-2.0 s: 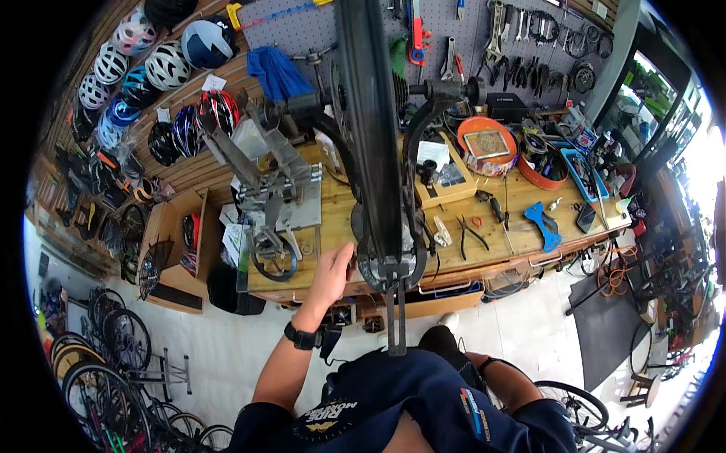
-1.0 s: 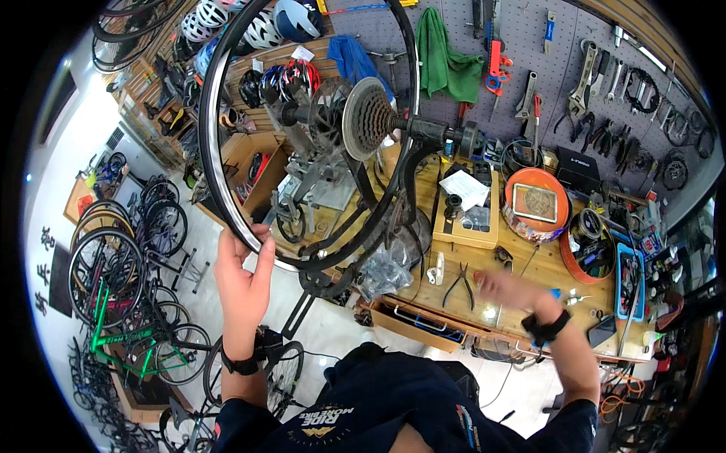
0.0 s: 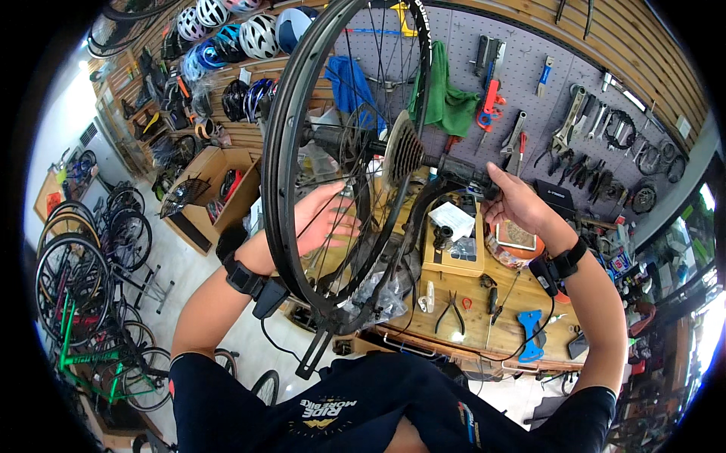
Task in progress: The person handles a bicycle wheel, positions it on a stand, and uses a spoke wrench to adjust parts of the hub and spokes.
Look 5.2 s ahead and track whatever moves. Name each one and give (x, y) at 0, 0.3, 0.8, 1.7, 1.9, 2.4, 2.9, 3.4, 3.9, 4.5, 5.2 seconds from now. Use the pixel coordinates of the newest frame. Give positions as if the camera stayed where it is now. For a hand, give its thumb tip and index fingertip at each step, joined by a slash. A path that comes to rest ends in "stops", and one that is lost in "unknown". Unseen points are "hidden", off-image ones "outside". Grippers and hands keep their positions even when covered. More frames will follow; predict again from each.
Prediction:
black bicycle rear wheel with cassette: (346, 153) (352, 151) (357, 142) (349, 138) (332, 111) (247, 101) (422, 288) (497, 247) (594, 253) (605, 262) (648, 316)
left hand: (336, 184)/(353, 204) (353, 172)/(362, 194) (349, 167)/(367, 192) (339, 171)/(367, 180) (307, 160)/(348, 161) (172, 239)/(242, 150) (366, 450)/(275, 294) (561, 338)/(546, 295) (623, 325)/(602, 291) (623, 325)/(614, 303) (637, 353)/(636, 342)
right hand: (486, 169)/(484, 180) (483, 185)/(499, 166) (499, 171)/(487, 183) (514, 187)/(508, 188) (515, 199)/(503, 208) (531, 273)/(518, 286) (537, 316)/(529, 320) (575, 333)/(566, 339) (602, 300)/(609, 300) (602, 295)/(610, 298) (655, 394)/(669, 373)

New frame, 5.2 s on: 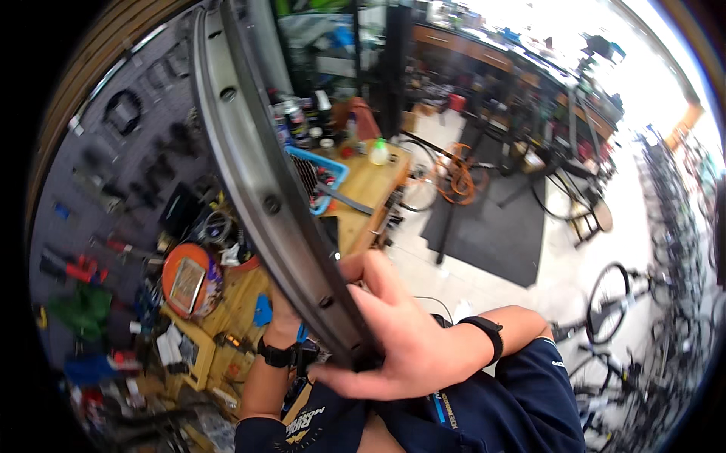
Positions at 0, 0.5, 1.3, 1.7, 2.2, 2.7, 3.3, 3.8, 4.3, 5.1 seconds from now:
black bicycle rear wheel with cassette: (278, 193) (576, 237) (594, 215) (600, 180) (611, 168) (612, 163) (613, 169) (609, 169) (606, 167) (610, 173)
left hand: (312, 253)/(308, 230) (479, 293)/(485, 263) (561, 214)/(564, 211) (619, 167)/(612, 172) (619, 158)/(614, 157) (620, 157)/(614, 155) (624, 169)/(617, 165) (621, 166)/(615, 163) (618, 162)/(610, 159) (622, 141)/(619, 145)
right hand: (331, 372)/(316, 301) (569, 311)/(579, 306) (601, 238)/(602, 234) (601, 191)/(602, 188) (607, 204)/(606, 216) (580, 214)/(580, 221) (580, 213)/(583, 220) (571, 222)/(575, 228) (569, 224)/(573, 231) (566, 225)/(570, 231)

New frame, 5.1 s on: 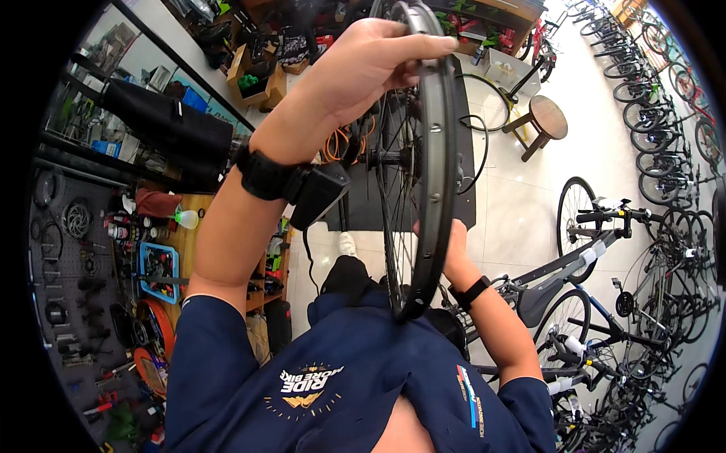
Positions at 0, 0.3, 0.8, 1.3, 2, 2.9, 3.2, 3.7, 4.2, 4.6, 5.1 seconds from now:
black bicycle rear wheel with cassette: (417, 161) (413, 171) (406, 166) (418, 152) (417, 159) (432, 124) (408, 108) (434, 115) (430, 129) (372, 113) (366, 112)
rear derailleur with rusty chain: (433, 200) (432, 204) (432, 202) (434, 196) (442, 195) (442, 186) stops
left hand: (446, 46)/(446, 57) (487, 71)/(479, 89) (453, 5)/(461, 17) outside (494, 17)/(486, 54) (438, 43)/(451, 54) (473, 90)/(487, 76) outside/(453, 41) outside outside outside/(473, 34)
right hand: (417, 221)/(431, 226) (432, 228)/(436, 227) (427, 225)/(436, 226) (426, 228)/(439, 227) (444, 224)/(460, 238) (427, 284)/(435, 283) (427, 282)/(430, 279) (413, 280)/(419, 276) (393, 333)/(417, 257) (416, 313)/(454, 262) (456, 67)/(481, 77)

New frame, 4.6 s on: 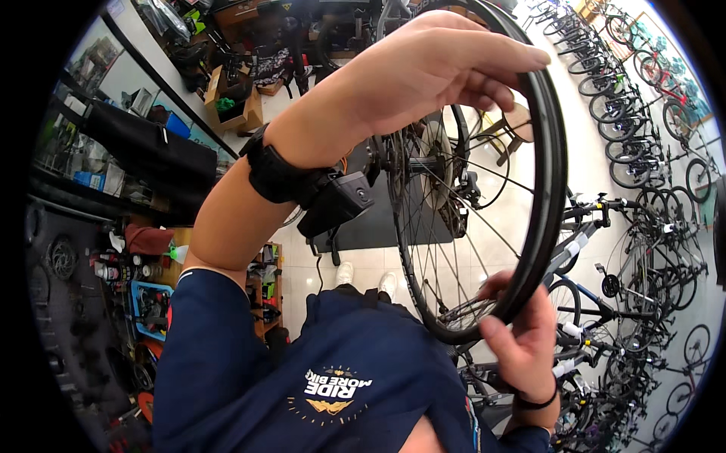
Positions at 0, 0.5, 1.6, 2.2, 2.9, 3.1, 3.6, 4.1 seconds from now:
black bicycle rear wheel with cassette: (459, 168) (424, 156) (452, 158) (430, 144) (555, 212) (529, 218) (477, 201) (461, 159)
left hand: (513, 39)/(543, 74) (549, 79)/(531, 106) (376, 191)/(374, 162) (369, 190)/(370, 164) (378, 282)/(376, 253) (461, 356)/(456, 292) (495, 317)/(503, 274) (490, 329)/(487, 295)
right hand: (485, 319)/(504, 275) (525, 138)/(529, 137) (586, 91)/(582, 88) (533, 72)/(526, 73) (591, 94)/(583, 143) (569, 93)/(553, 125) (542, 48)/(505, 49) (523, 92)/(505, 92)

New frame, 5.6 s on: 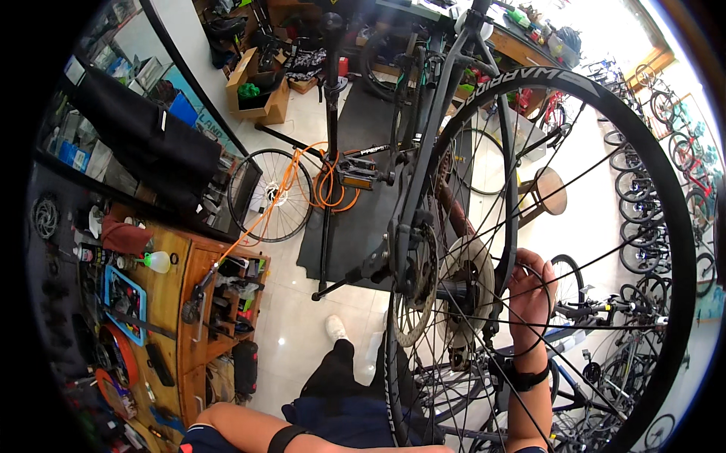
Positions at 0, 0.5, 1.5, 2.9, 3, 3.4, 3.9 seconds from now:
black bicycle rear wheel with cassette: (499, 283) (499, 302) (556, 437) (458, 353) (469, 369) (456, 443) outside
rear derailleur with rusty chain: (462, 351) (462, 351) (475, 347) (456, 341) (458, 344) (474, 340) (495, 333)
left hand: outside outside (554, 449)/(587, 394) (424, 449)/(423, 429) outside/(428, 450) outside outside
right hand: (549, 262)/(519, 250) (532, 255)/(506, 247) (456, 375)/(472, 350) (438, 361)/(458, 353) (441, 359)/(460, 350) (445, 349)/(469, 339) (478, 340)/(503, 317)

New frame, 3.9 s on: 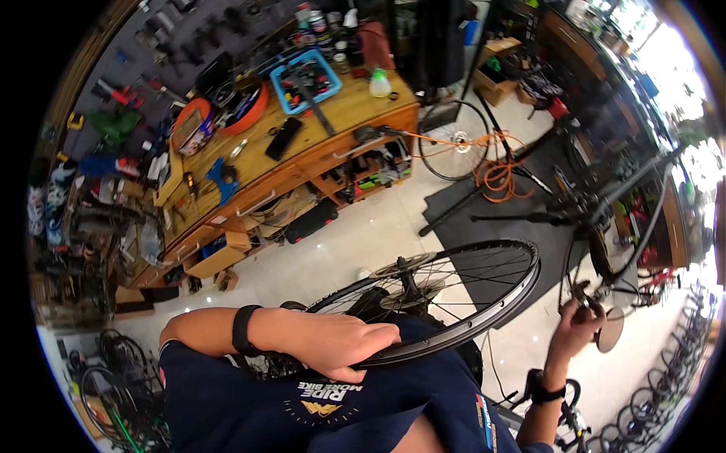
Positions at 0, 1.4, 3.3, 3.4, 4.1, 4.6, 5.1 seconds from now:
black bicycle rear wheel with cassette: (414, 300) (59, 214) (54, 264) (50, 262) (61, 235) (65, 232) (67, 229)
left hand: (363, 377)/(392, 346) (54, 249)/(45, 259) unknown
right hand: (575, 301)/(593, 301) (183, 197)/(197, 211) (42, 262)/(45, 255) unknown

